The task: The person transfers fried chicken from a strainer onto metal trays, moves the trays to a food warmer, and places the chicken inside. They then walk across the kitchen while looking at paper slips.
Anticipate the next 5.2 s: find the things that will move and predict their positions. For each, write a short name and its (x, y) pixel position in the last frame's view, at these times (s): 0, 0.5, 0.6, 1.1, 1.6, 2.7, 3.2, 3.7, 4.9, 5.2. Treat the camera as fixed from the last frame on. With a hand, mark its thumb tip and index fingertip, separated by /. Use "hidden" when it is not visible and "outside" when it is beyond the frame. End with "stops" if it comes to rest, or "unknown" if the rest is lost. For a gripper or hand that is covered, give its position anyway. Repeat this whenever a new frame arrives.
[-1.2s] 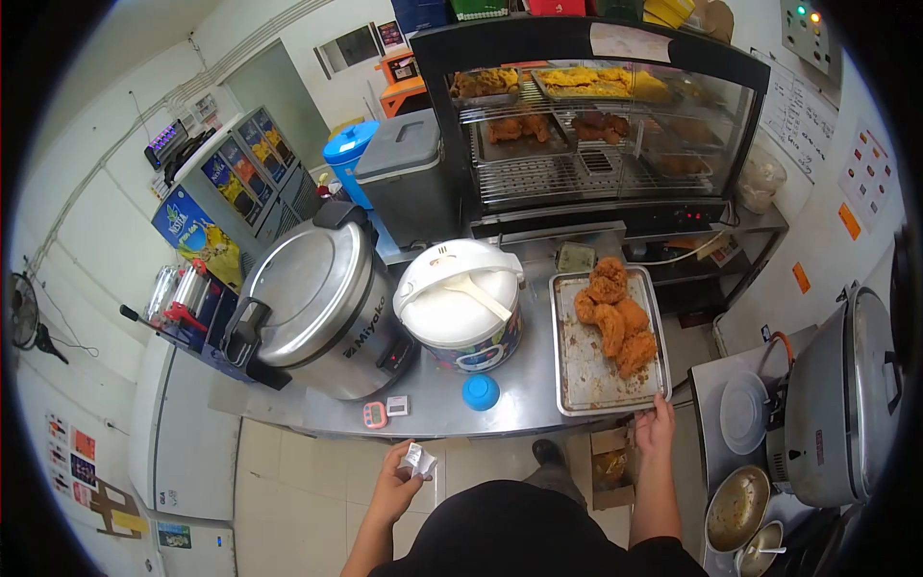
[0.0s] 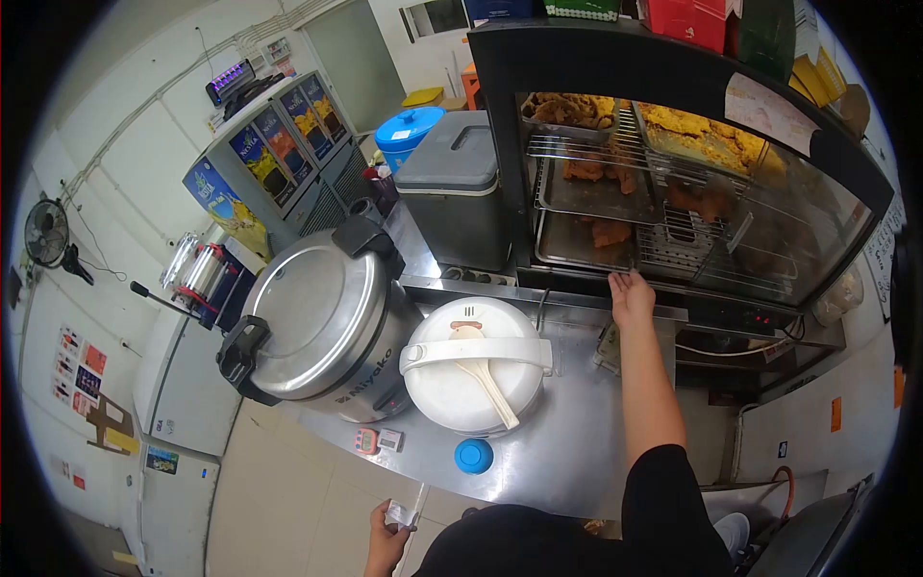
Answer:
sliding glass warmer door: (790, 234) (793, 235) (797, 236) (718, 215) (603, 199) hidden hidden hidden hidden hidden
white paper slip: (397, 512) (403, 515) (403, 514) (406, 507) (362, 548) outside hidden hidden hidden hidden
white paper slip: (407, 519) (411, 522) (410, 520) (414, 513) (372, 554) outside hidden hidden hidden hidden
left hand: (407, 530)/(389, 504) (414, 529)/(397, 508) (413, 527)/(395, 506) (414, 525)/(400, 502) (374, 560)/(358, 544) outside unknown
right hand: (632, 269)/(625, 264) (710, 247)/(725, 242) (725, 238)/(747, 232) (613, 232)/(645, 202) (479, 236)/(509, 200) (232, 575)/(232, 573) outside outside/(219, 572) unknown

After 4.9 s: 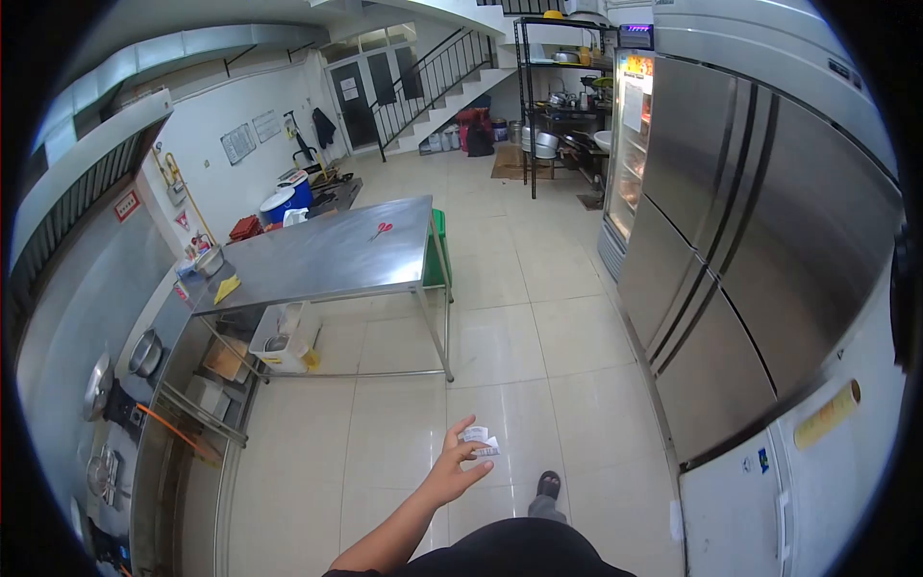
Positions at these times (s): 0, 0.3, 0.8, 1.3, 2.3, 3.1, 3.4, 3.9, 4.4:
white paper slip: (468, 461) (502, 334) (487, 199) (468, 156) (425, 125) (366, 141) (343, 154) (304, 166) (264, 190)
white paper slip: (479, 468) (513, 340) (494, 202) (471, 157) (430, 126) (370, 140) (349, 151) (312, 158) (277, 187)

